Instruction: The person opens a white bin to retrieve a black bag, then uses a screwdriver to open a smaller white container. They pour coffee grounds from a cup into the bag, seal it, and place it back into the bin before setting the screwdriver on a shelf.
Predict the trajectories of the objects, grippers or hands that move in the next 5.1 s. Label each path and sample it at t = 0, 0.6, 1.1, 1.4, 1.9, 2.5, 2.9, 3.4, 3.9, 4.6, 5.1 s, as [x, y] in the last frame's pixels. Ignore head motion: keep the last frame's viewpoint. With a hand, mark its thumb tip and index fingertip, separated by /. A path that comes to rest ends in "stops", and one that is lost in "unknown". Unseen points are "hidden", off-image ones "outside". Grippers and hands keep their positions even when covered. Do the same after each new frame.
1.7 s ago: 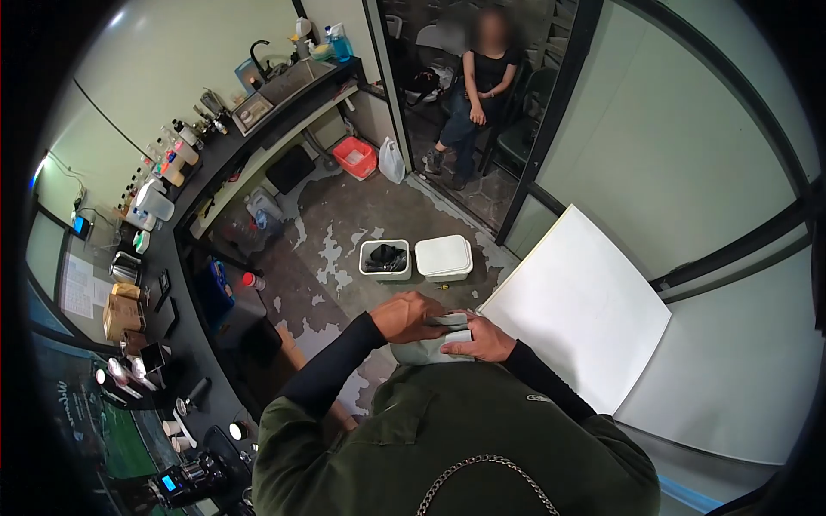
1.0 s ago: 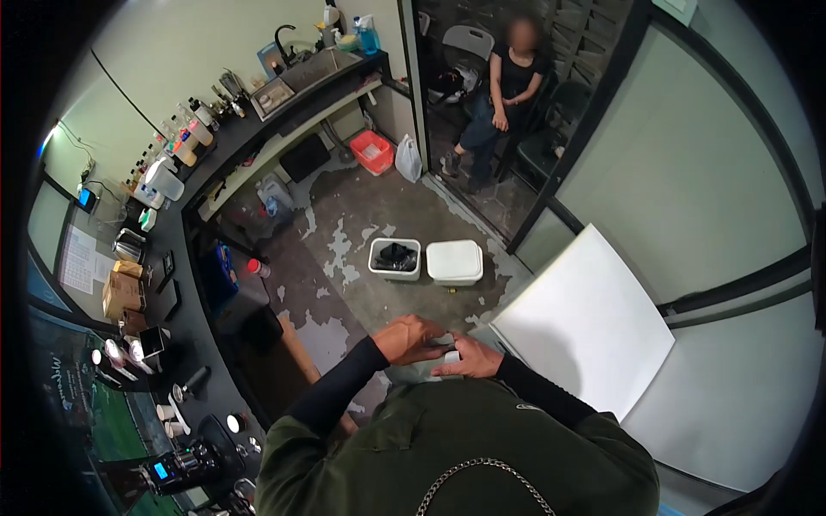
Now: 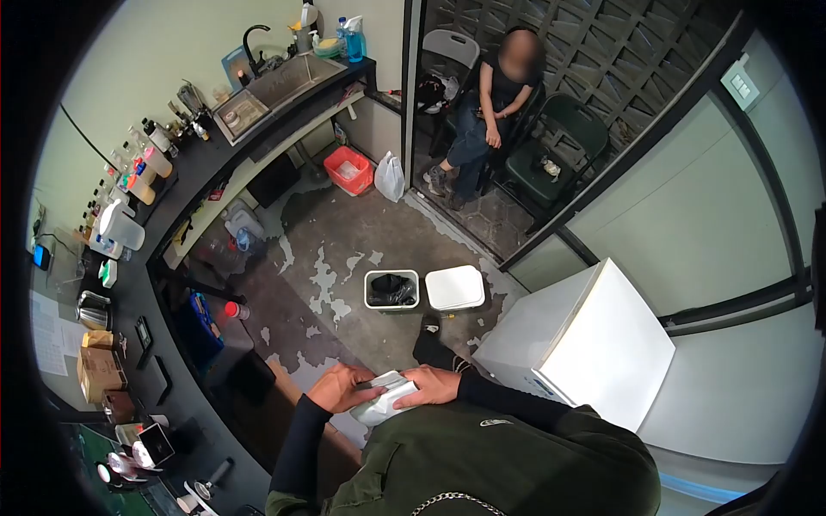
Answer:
white resealable pouch: [383, 399] [383, 284] [406, 236] [410, 226] [393, 253] [401, 287] [407, 302] [406, 298] [406, 298] hidden hidden
white bin lid: [454, 288] [454, 288] [454, 288] [454, 288] [454, 288] [454, 288] [454, 288] [454, 288] [463, 281] [390, 288] [392, 292]
left hand: [382, 392]/[373, 387] [364, 286]/[354, 284] [380, 246]/[368, 244] [381, 232]/[374, 233] [378, 264]/[376, 263] [367, 329]/[359, 326] [362, 329]/[358, 329] [367, 324]/[362, 324] [369, 324]/[364, 323] [369, 324]/[364, 326] [377, 306]/[370, 295]
right hand: [398, 408]/[399, 390] [397, 288]/[395, 284] [423, 239]/[415, 244] [424, 231]/[417, 236] [402, 247]/[398, 255] [404, 291]/[401, 290] [401, 310]/[402, 306] [439, 294]/[438, 307] [457, 298]/[455, 299] [408, 301]/[406, 299] [407, 301]/[406, 298]

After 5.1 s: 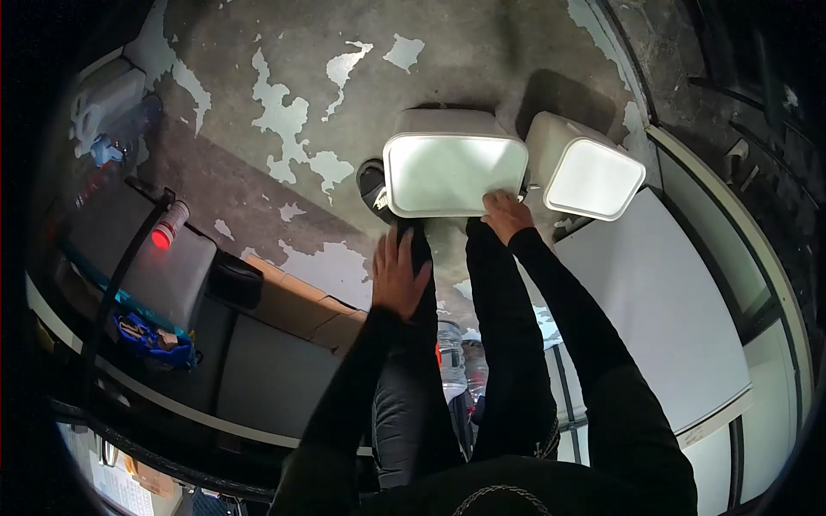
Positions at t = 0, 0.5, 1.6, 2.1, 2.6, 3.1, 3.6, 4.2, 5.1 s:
white rectangular bin: [454, 155] [454, 155] [454, 155] [444, 158] [465, 154] [468, 155] [465, 154] [425, 156] [427, 159]
white bin lid: [454, 174] [455, 174] [455, 174] [446, 173] [474, 166] [475, 165] [471, 165] [432, 170] [425, 169]
right hand: [489, 211]/[488, 199] [468, 199]/[459, 163] [474, 191]/[467, 154] [452, 178]/[478, 145] [485, 167]/[499, 136] [442, 177]/[479, 143] [453, 177]/[479, 138] [422, 180]/[461, 140] [458, 219]/[456, 193]

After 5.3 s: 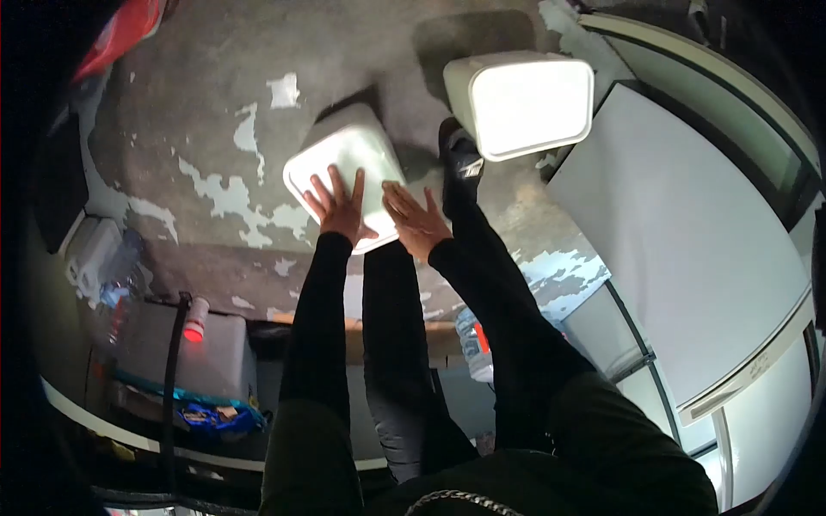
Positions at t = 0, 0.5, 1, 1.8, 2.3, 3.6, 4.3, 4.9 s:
white lidded container: [523, 104] [525, 55] [370, 39] stops
yellow and black screwdriver: hidden hidden [509, 132] [503, 129] [481, 103] outside outside hidden
right hand: [397, 224]/[385, 195] [512, 89]/[513, 86] [400, 78]/[415, 75] [480, 125]/[487, 124] [485, 115]/[481, 113] outside/[453, 503] outside/[312, 507] unknown

